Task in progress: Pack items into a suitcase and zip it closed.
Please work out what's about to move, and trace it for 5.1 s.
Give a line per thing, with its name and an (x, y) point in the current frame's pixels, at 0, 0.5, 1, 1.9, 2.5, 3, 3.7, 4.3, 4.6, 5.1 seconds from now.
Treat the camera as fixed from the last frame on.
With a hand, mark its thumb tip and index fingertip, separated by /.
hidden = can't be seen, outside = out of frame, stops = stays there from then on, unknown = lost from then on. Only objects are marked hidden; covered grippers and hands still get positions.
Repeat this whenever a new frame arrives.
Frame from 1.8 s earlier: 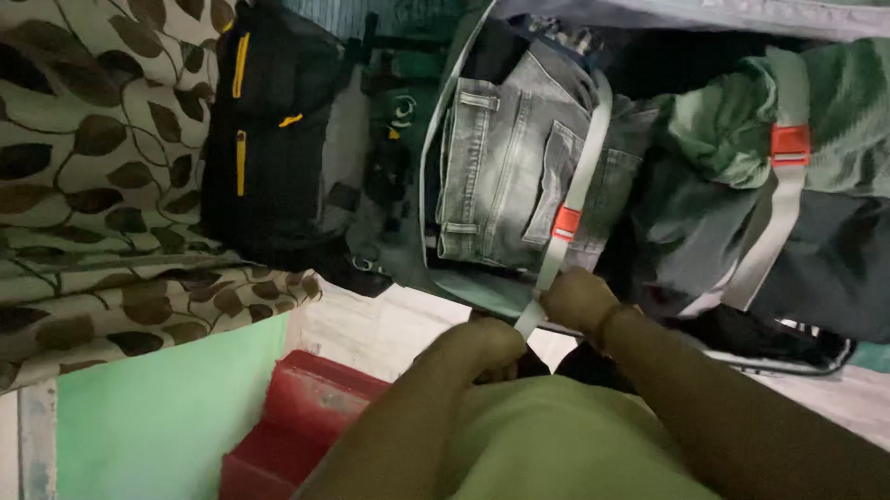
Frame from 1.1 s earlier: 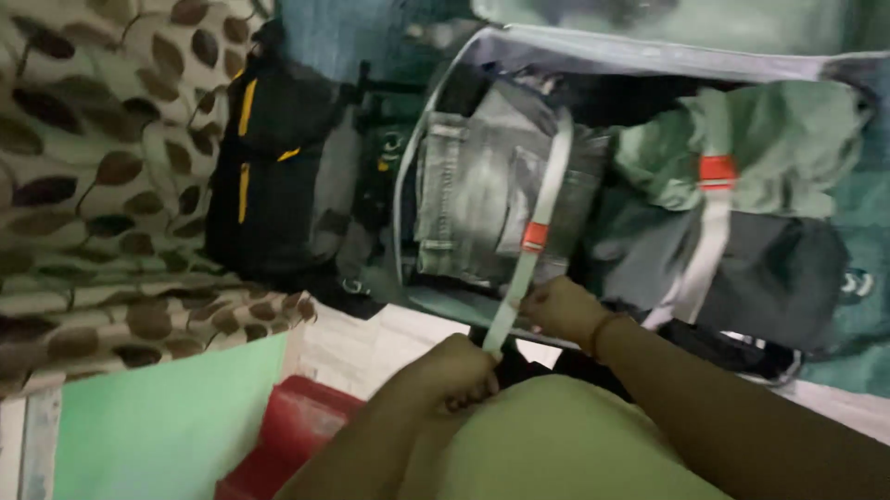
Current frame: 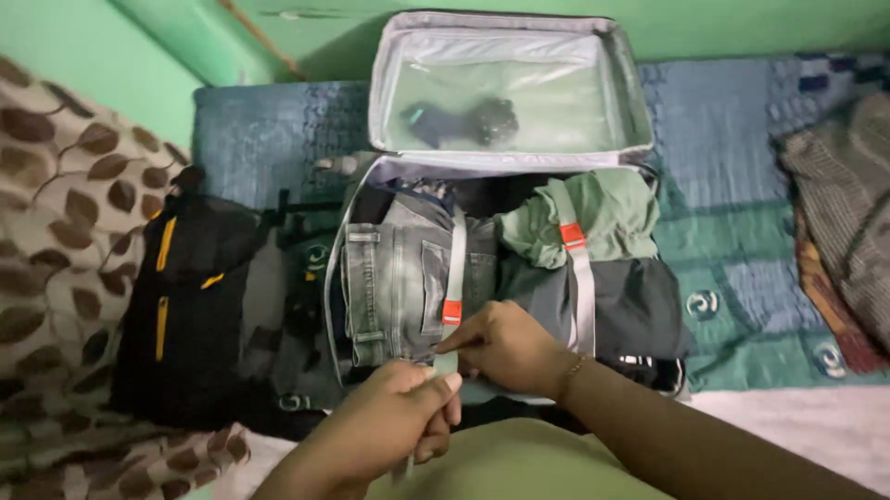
grey strap with orange buckle: (452, 314) (437, 274) (420, 305) (445, 292) stops
grey strap with orange buckle: (576, 251) (576, 251) (576, 251) (573, 260) (562, 257) (543, 245) (570, 264) (571, 259) (572, 262) (577, 242)
left hand: (457, 385)/(444, 427) (402, 279)/(418, 312) (319, 223)/(352, 228) (437, 332)/(432, 332) (640, 314)/(616, 320) (612, 279)/(566, 268) (616, 318)/(612, 338) (608, 352)/(601, 358) (615, 372)/(599, 371) (472, 312)/(452, 296)
right hand: (466, 360)/(443, 349) (432, 322)/(435, 314) (396, 275)/(387, 264) (566, 318)/(573, 312) (628, 320)/(633, 309) (649, 320)/(626, 297) (611, 297)/(610, 321) (610, 320)/(610, 320) (589, 313)/(596, 316) (563, 291)/(595, 273)

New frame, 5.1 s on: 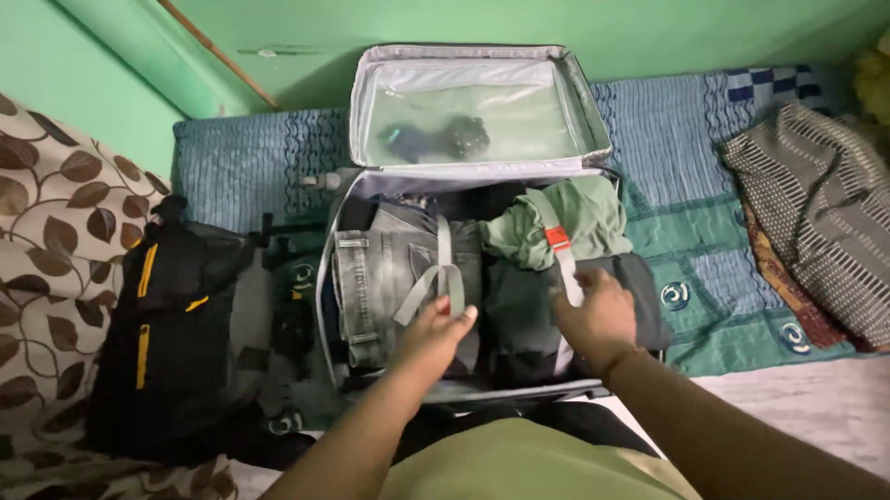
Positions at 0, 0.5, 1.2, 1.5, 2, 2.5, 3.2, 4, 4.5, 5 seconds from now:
black and grey backpack with yellow zippers: (184, 331) (184, 331) (184, 331) (184, 331) (205, 373) (189, 362) (238, 352) (138, 307) (212, 207) (341, 103)
grey strap with orange buckle: (562, 253) (521, 253) stops
left hand: (472, 314)/(450, 300) (317, 302)/(305, 292) (43, 476)/(67, 480) outside (67, 423)/(51, 408) (75, 411)/(88, 394) (46, 421)/(75, 396) outside outside outside/(102, 159)
right hand: (554, 293)/(582, 277) (381, 297)/(403, 271) (129, 393)/(185, 363) (48, 396)/(125, 367) (53, 403)/(146, 381) (70, 413)/(156, 377) (186, 385)/(248, 361) (92, 290)/(120, 292) (222, 227)/(225, 229) (310, 154)/(299, 148)

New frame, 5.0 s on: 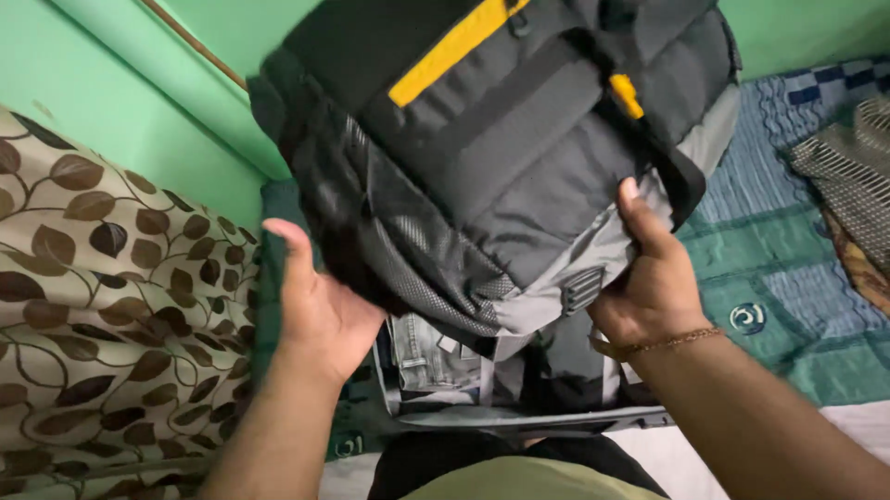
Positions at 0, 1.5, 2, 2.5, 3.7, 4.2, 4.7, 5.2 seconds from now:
black and grey backpack with yellow zippers: (501, 132) (478, 199) (454, 194) (526, 165) (543, 322) (547, 321) (548, 323) (555, 304)
left hand: (277, 227)/(372, 203) (377, 239)/(361, 188) (321, 255)/(308, 192) (325, 231)/(359, 192) (449, 374)/(417, 392) (479, 380)/(440, 396) (490, 383)/(427, 394) (574, 362)/(530, 257)
right hand: (631, 184)/(583, 179) (614, 265)/(686, 181) (675, 222)/(655, 253) (712, 236)/(657, 216) (665, 345)/(670, 345) (662, 295)/(693, 249) (643, 271)/(659, 261) (612, 249)/(633, 196)

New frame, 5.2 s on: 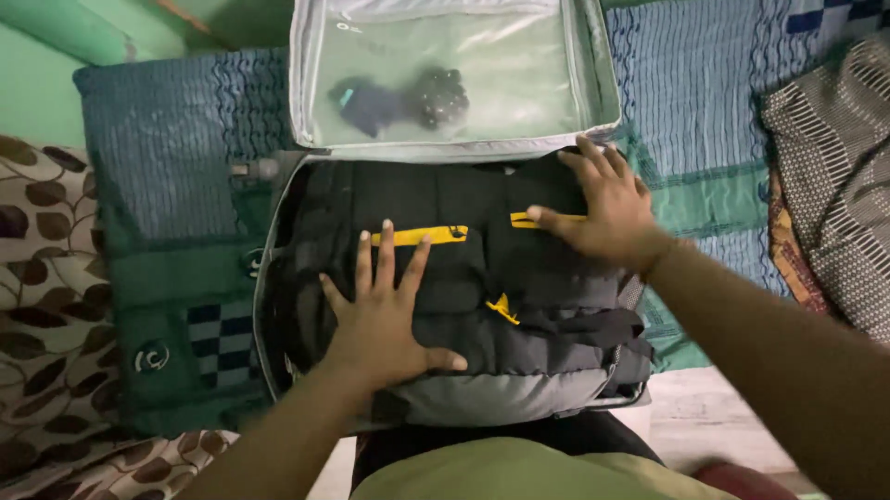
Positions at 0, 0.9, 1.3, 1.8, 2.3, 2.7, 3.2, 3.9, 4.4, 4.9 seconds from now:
black and grey backpack with yellow zippers: (459, 285) (479, 282) (468, 283) (448, 275) (455, 289) (452, 303) (440, 281) (439, 277) (473, 258) (500, 243)
left hand: (462, 370)/(427, 236) (478, 351)/(418, 244) (475, 346)/(416, 242) (464, 339)/(391, 240) (471, 359)/(399, 257) (426, 375)/(403, 229) (431, 350)/(404, 225) (434, 342)/(411, 224) (435, 310)/(422, 195) (540, 231)/(535, 142)
right hand: (530, 221)/(567, 147) (653, 233)/(622, 252) (543, 325)/(589, 210) (523, 354)/(552, 216) (528, 372)/(565, 223) (497, 385)/(554, 251) (506, 364)/(530, 229) (502, 358)/(547, 227) (554, 271)/(614, 167) (581, 191)/(601, 185)

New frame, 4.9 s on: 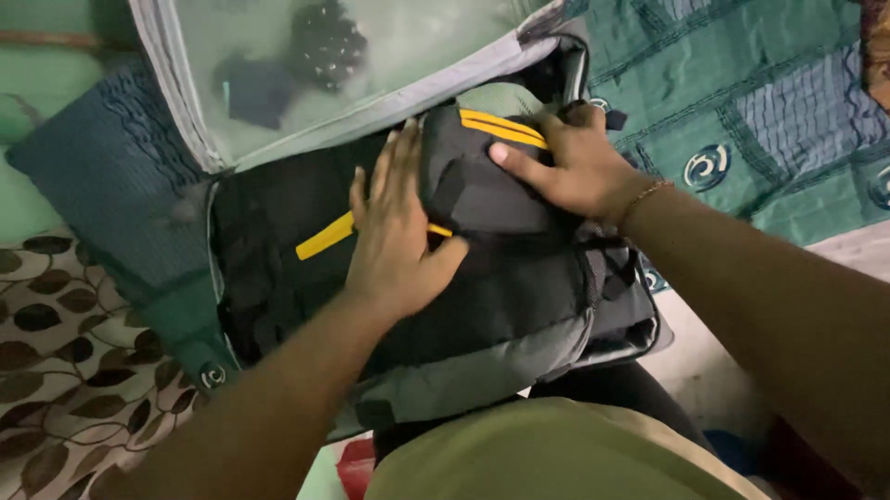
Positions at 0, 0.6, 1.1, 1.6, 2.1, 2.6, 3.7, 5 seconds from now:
black and grey backpack with yellow zippers: (424, 257) (445, 240) (438, 242) (429, 248) (442, 248) (431, 249) (409, 219) (316, 302)
left hand: (458, 238)/(413, 133) (543, 199)/(539, 111) (534, 208)/(527, 117) (535, 211)/(527, 124) (538, 205)/(528, 118) (490, 326)/(504, 149) (481, 301)/(493, 154) (318, 427)/(212, 325)
right hand: (502, 154)/(535, 118) (536, 138)/(532, 127) (552, 134)/(543, 128) (632, 236)/(624, 210) (682, 234)/(673, 206) (521, 358)/(574, 184) (517, 329)/(558, 183) (351, 426)/(305, 296)

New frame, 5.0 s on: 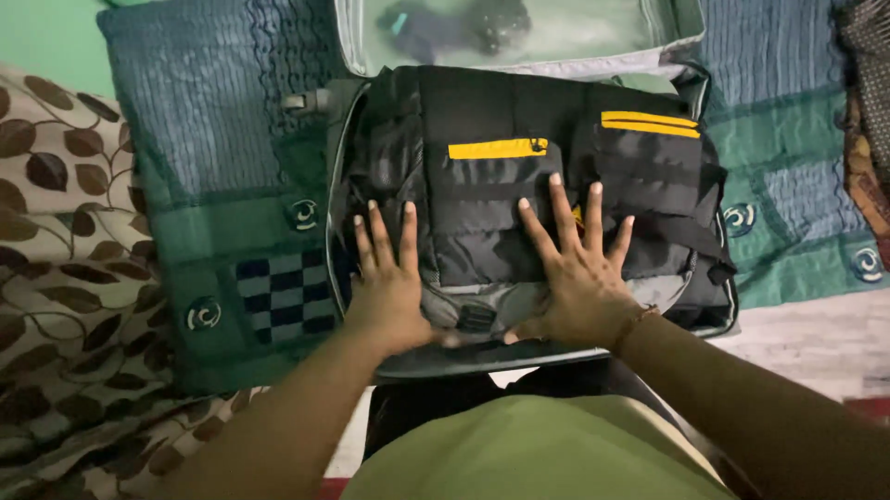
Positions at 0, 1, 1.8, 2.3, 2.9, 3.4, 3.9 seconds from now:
black and grey backpack with yellow zippers: (528, 208) (522, 183) (536, 180) (552, 177) stops
left hand: (462, 338)/(410, 202) (411, 273)/(389, 205) (490, 215)/(408, 73) (508, 232)/(446, 105) (511, 224)/(451, 107) (512, 222)/(453, 105) (517, 218)/(467, 95)
right hand: (508, 341)/(521, 199) (492, 317)/(499, 204) (618, 228)/(719, 78) (628, 235)/(707, 85) (626, 232)/(708, 96) (626, 228)/(707, 87) (637, 229)/(724, 95)

